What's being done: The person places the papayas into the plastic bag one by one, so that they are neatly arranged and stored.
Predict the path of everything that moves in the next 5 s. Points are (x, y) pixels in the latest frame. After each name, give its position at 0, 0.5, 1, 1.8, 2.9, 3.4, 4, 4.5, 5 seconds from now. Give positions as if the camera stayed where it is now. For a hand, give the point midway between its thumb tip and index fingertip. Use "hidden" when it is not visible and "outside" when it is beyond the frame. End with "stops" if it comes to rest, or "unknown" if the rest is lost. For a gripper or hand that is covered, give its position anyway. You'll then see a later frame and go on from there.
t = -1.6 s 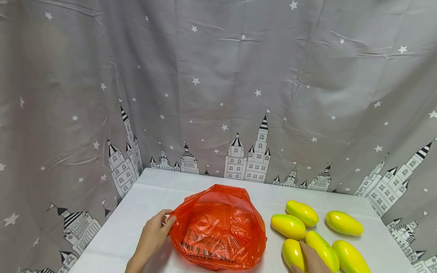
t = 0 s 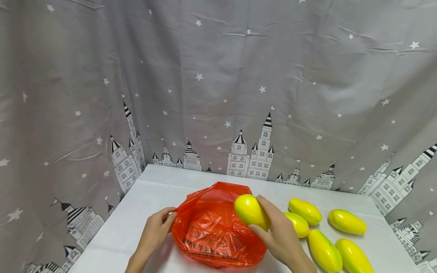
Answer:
yellow papaya: (252, 212) (226, 202) (221, 202) (218, 207) (217, 209) stops
right hand: (244, 210) (218, 200) (211, 201) (208, 207) (207, 208) (210, 206) (223, 213) (243, 220) (262, 229)

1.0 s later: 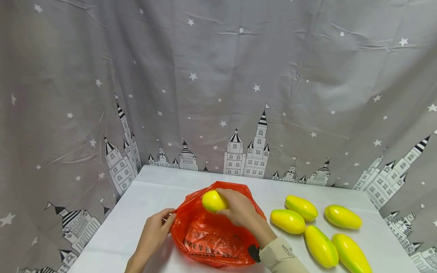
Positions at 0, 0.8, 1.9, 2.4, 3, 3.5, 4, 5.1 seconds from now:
yellow papaya: (218, 201) (215, 207) (214, 208) stops
right hand: (208, 200) (205, 207) (204, 207) (207, 206) (220, 212) (239, 218) (258, 227) (302, 233)

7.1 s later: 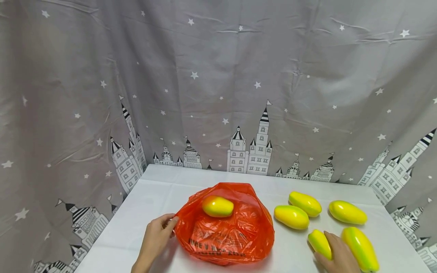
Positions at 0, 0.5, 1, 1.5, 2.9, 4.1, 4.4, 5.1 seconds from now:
yellow papaya: (323, 247) (324, 247) (324, 247) (319, 240) (277, 222) (218, 206) (216, 210) (216, 212)
right hand: (308, 242) (312, 245) (312, 244) (310, 236) (267, 219) (210, 204) (207, 207) (207, 210)

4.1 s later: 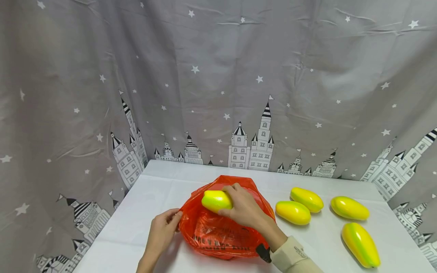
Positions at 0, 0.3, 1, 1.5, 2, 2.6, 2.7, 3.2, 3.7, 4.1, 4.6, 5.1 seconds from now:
yellow papaya: (219, 202) (217, 206) (217, 208) (216, 210) (215, 211) (213, 213) (213, 214) stops
right hand: (211, 200) (208, 203) (209, 206) (208, 209) (207, 210) (207, 211) (207, 210) (210, 211) (223, 213) (237, 213) (251, 216) (268, 212)

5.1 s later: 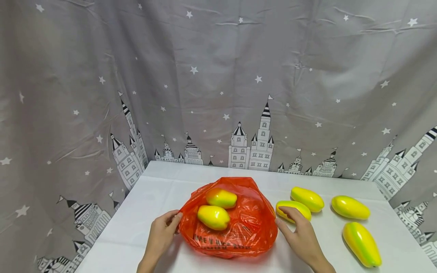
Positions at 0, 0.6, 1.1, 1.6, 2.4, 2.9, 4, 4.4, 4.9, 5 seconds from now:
yellow papaya: (294, 212) (292, 212) (291, 212) (290, 214) (291, 214) (293, 216) (293, 213) (283, 212) (266, 216) (262, 217)
right hand: (268, 212) (281, 208) (280, 210) (281, 212) (283, 212) (286, 213) (285, 209) (275, 210) (258, 214) (253, 214)

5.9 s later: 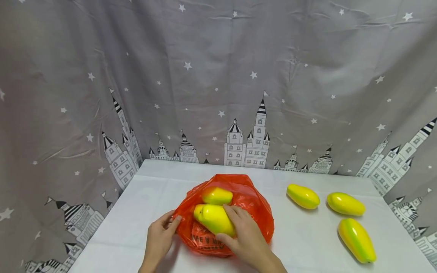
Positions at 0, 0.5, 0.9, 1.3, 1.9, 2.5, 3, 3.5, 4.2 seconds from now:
yellow papaya: (218, 221) (212, 225) (211, 225) (208, 227) stops
right hand: (210, 219) (204, 222) (203, 224) (201, 225) (202, 227) (202, 227) (206, 226) (223, 226) (257, 230)

